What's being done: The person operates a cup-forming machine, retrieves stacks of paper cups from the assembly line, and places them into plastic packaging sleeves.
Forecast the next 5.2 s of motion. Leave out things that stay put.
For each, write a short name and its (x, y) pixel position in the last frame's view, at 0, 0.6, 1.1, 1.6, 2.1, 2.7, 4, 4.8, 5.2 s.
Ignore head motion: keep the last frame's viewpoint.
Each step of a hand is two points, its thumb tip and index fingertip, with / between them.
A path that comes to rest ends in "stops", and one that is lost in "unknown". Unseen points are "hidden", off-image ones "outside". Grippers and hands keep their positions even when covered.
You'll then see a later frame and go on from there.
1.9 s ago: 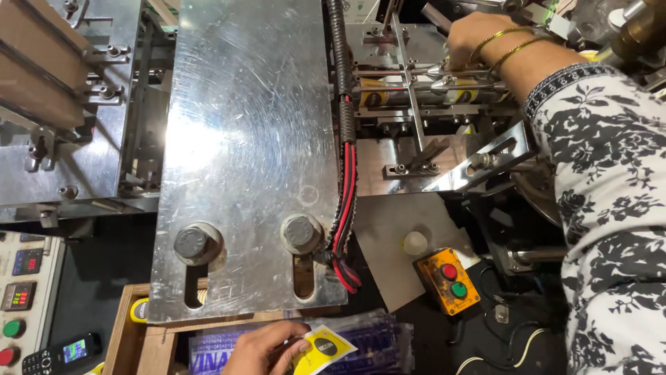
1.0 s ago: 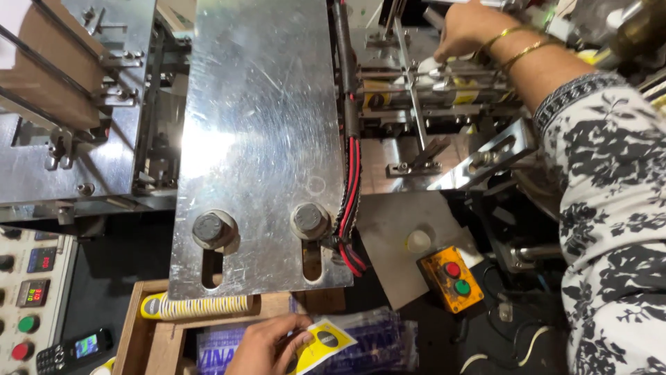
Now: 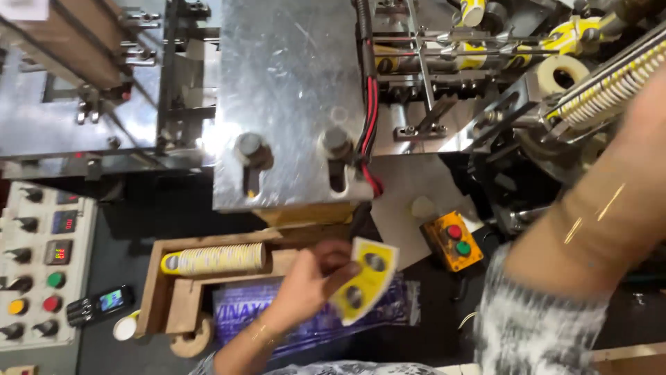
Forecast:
bunch of flattened yellow paper cup blanks: (364, 281) (374, 297) (307, 333) (314, 326) (326, 322) (329, 324) (318, 321) (314, 322) (301, 325)
left hand: (355, 269)/(355, 259) (370, 292)/(366, 275) (300, 330)/(302, 318) (309, 324)/(313, 312) (317, 326)/(320, 313) (318, 329)/(319, 313) (310, 325)/(312, 312) (303, 329)/(304, 314) (292, 333)/(293, 316)
right hand: (601, 124)/(608, 126) (498, 133)/(498, 130) (464, 71)/(481, 54) (470, 66)/(485, 60) (448, 62)/(452, 49) (444, 55)/(435, 45) (405, 46)/(406, 44) (386, 48)/(385, 47) (392, 48)/(389, 48)

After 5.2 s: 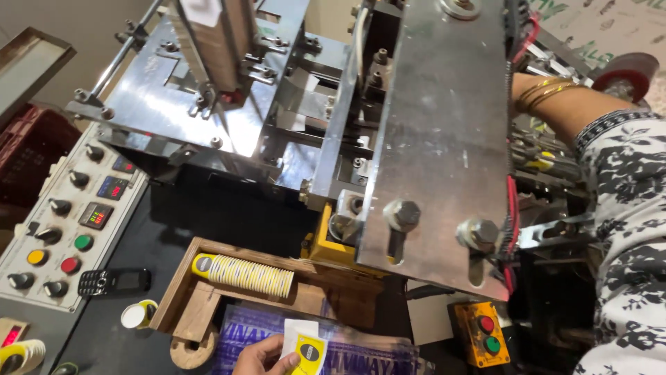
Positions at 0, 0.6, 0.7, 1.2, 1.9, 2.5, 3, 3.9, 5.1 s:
bunch of flattened yellow paper cup blanks: (305, 350) (308, 343) (308, 342) (313, 336) outside (369, 355) outside (338, 353) outside
crumpled yellow cup blank: hidden (633, 170) (633, 170) (633, 170) (633, 170) (633, 170) (633, 170) (633, 170) (605, 300)
left hand: (296, 356)/(299, 338) (301, 344)/(306, 333) (303, 343)/(307, 330) (305, 338)/(310, 321) (419, 363)/(429, 354) (365, 348)/(355, 338) outside/(359, 374) (324, 356)/(332, 335) outside
right hand: (467, 110)/(463, 109) (476, 121)/(473, 112) (475, 119)/(472, 108) (484, 104)/(486, 102) (505, 338)/(498, 316) (465, 357)/(494, 320) unknown

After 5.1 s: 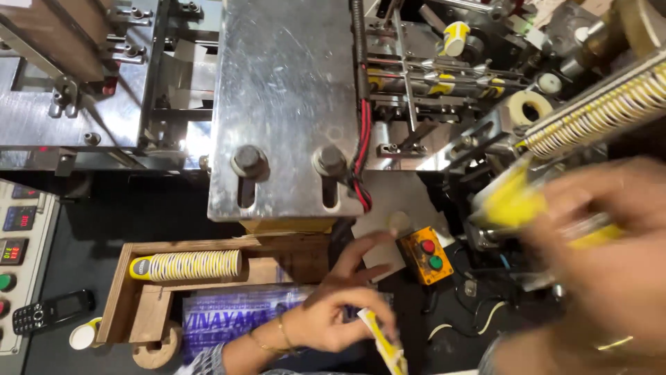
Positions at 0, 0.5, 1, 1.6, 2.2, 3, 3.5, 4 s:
bunch of flattened yellow paper cup blanks: (383, 342) (405, 276) (343, 330) (316, 323) (331, 351) (321, 324) (353, 300) (308, 341)
left hand: (380, 330)/(384, 326) (398, 255)/(398, 251) (351, 324)/(345, 315) (317, 322)/(312, 285) (339, 348)/(337, 337) (321, 319)/(318, 322) (323, 338)/(325, 339) (314, 329)/(304, 337)
right hand: (467, 275)/(451, 234) (397, 260)/(408, 241) unknown

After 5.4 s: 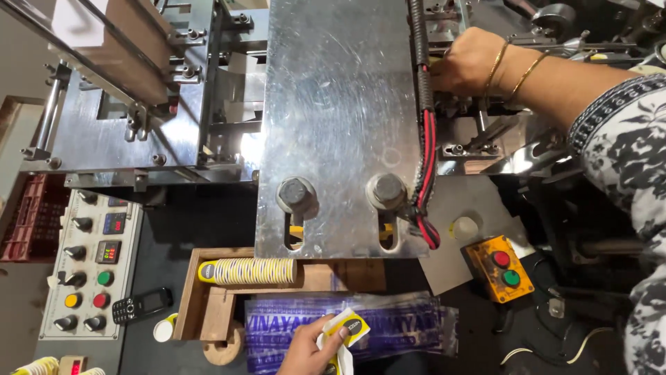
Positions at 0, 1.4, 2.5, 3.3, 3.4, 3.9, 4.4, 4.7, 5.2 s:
bunch of flattened yellow paper cup blanks: (342, 336) (338, 322) hidden (357, 320) (377, 329) (398, 335) (365, 337) (365, 327) (366, 327)
flat yellow cup blank: hidden hidden (451, 54) (484, 33) (500, 46) (421, 324) hidden hidden hidden
left hand: (343, 332)/(348, 323) (336, 320)/(339, 312) (321, 331)/(321, 320) (358, 318)/(360, 310) (383, 325)/(387, 318) (408, 316)/(415, 307) (364, 316)/(369, 310) (367, 307)/(370, 301) (367, 305)/(369, 300)
right hand: (443, 85)/(432, 87) (451, 83)/(465, 75) (466, 95)/(469, 89) (518, 51)/(532, 47) (540, 62)/(544, 45) (456, 329)/(464, 311) (487, 280)/(513, 265) (483, 274)/(515, 256) (476, 277)/(507, 253)

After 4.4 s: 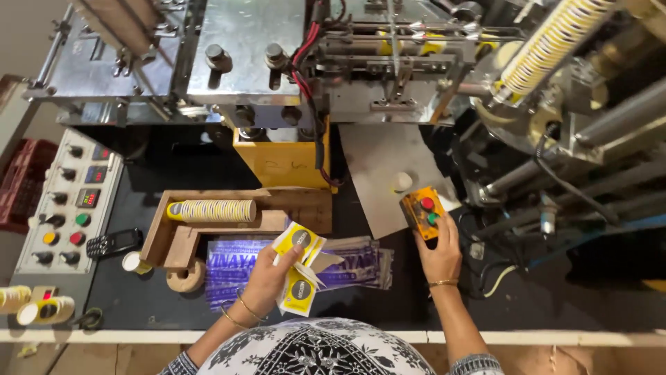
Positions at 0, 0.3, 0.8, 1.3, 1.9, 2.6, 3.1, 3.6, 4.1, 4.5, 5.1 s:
bunch of flattened yellow paper cup blanks: (300, 270) (301, 263) (302, 262) (342, 237) (345, 257) hidden hidden hidden (358, 265) hidden hidden
left hand: (300, 250)/(307, 249) (303, 243)/(309, 243) (303, 242)/(308, 241) (334, 237)/(336, 233) (351, 265)/(348, 248) (335, 257)/(336, 251) (352, 247)/(363, 229) (364, 265)/(381, 252) (380, 267)/(385, 226) (361, 255)/(361, 252) (352, 254)/(374, 229)
right hand: (417, 232)/(438, 217) (412, 224)/(436, 205) (406, 227)/(429, 202) (367, 225)/(338, 226) (355, 239)/(340, 238) (343, 238)/(323, 231) (362, 239)/(341, 234) (379, 240)/(357, 230) (369, 235)/(355, 208) (381, 239)/(352, 233) (364, 234)/(345, 235)

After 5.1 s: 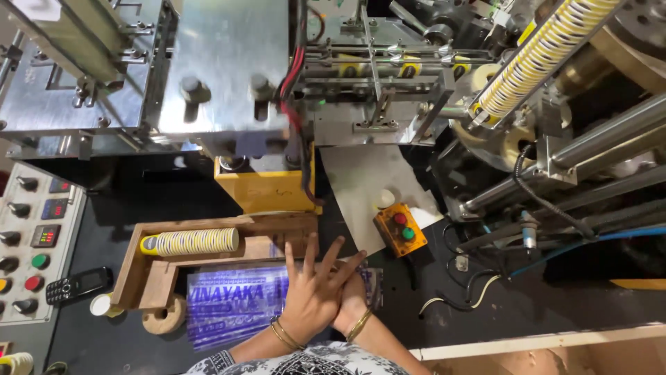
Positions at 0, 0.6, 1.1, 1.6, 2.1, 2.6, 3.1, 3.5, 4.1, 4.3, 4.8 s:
bunch of flattened yellow paper cup blanks: hidden (287, 319) (240, 299) (205, 293) (202, 283) (214, 298) (242, 328) (261, 329) (346, 335) (358, 316) (269, 329)
left hand: (342, 281)/(363, 255) (261, 317)/(267, 276) (232, 311)/(237, 290) (193, 273)/(202, 262) (174, 276)/(183, 252) (184, 313)/(188, 271) (229, 345)/(235, 299) (267, 336)/(287, 312) (367, 327)/(364, 326) (377, 311)/(372, 324) (286, 314)/(287, 322)
right hand: (348, 258)/(330, 260) (297, 274)/(305, 313) (279, 255)/(273, 256) (231, 272)/(223, 262) (204, 296)/(219, 262) (225, 291)/(222, 287) (250, 299)/(251, 304) (264, 319)/(290, 292) (367, 339)/(375, 302) (397, 301)/(402, 285) (341, 147)/(340, 134)

